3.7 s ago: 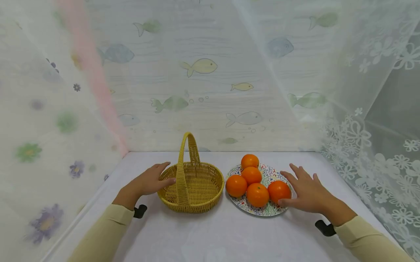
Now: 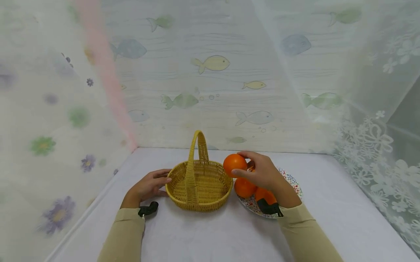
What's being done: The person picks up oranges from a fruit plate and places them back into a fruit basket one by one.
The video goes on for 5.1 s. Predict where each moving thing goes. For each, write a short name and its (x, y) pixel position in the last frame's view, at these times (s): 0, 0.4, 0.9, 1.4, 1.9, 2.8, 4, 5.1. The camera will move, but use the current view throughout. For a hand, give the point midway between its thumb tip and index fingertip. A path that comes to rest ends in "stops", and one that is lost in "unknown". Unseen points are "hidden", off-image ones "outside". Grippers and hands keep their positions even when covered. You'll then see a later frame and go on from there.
orange: (235, 165) (227, 170) (223, 177) (222, 182) (219, 186) (210, 184) stops
right hand: (232, 163) (225, 169) (219, 175) (217, 177) (217, 180) (219, 177) (253, 189) (258, 193)

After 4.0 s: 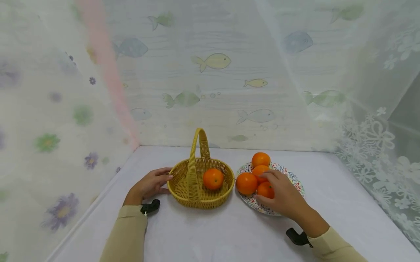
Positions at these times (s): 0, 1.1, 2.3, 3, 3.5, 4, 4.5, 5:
orange: (267, 192) (267, 192) (260, 179) (246, 176) (236, 177) (229, 175) (222, 176) (220, 177)
right hand: (254, 187) (260, 191) (251, 178) (238, 175) (228, 176) (221, 174) (215, 175) (213, 177)

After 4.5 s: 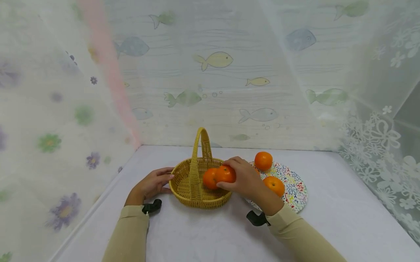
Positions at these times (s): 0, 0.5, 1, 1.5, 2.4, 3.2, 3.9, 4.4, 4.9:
orange: (225, 176) (223, 178) (222, 179) (221, 182) stops
right hand: (218, 175) (215, 177) (214, 178) (214, 181) (214, 182) (219, 180) (238, 180) (257, 174) (264, 171)

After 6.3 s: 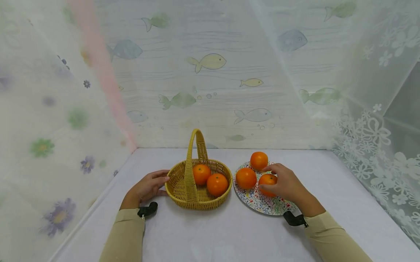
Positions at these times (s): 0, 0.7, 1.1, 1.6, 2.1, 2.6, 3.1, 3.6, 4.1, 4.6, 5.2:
orange: (268, 186) (269, 185) (268, 184) (266, 183) (264, 181) (260, 176) (252, 172) (242, 172) (232, 173) (225, 174) (224, 176)
right hand: (259, 179) (259, 180) (259, 179) (256, 179) (255, 177) (251, 173) (245, 169) (235, 169) (226, 171) (219, 173) (217, 174)

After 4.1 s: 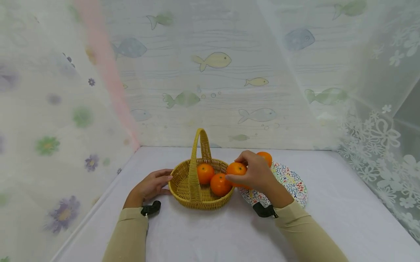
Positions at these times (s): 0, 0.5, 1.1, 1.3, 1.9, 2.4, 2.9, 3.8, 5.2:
orange: (237, 173) (229, 175) (228, 176) (226, 177) (220, 181) (216, 184) (216, 184) (216, 187) (214, 189)
right hand: (230, 172) (223, 173) (221, 174) (218, 175) (211, 181) (208, 185) (208, 184) (208, 188) (210, 182)

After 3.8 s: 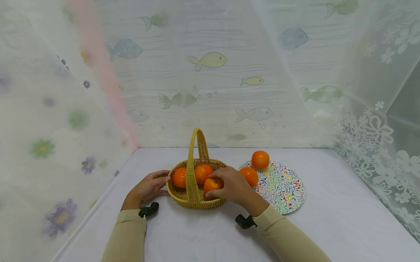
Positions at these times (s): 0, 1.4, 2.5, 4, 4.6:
orange: (248, 177) (248, 177) (248, 177) (246, 177) (243, 169)
right hand: (206, 188) (208, 182) (228, 165) (239, 178) (239, 170)

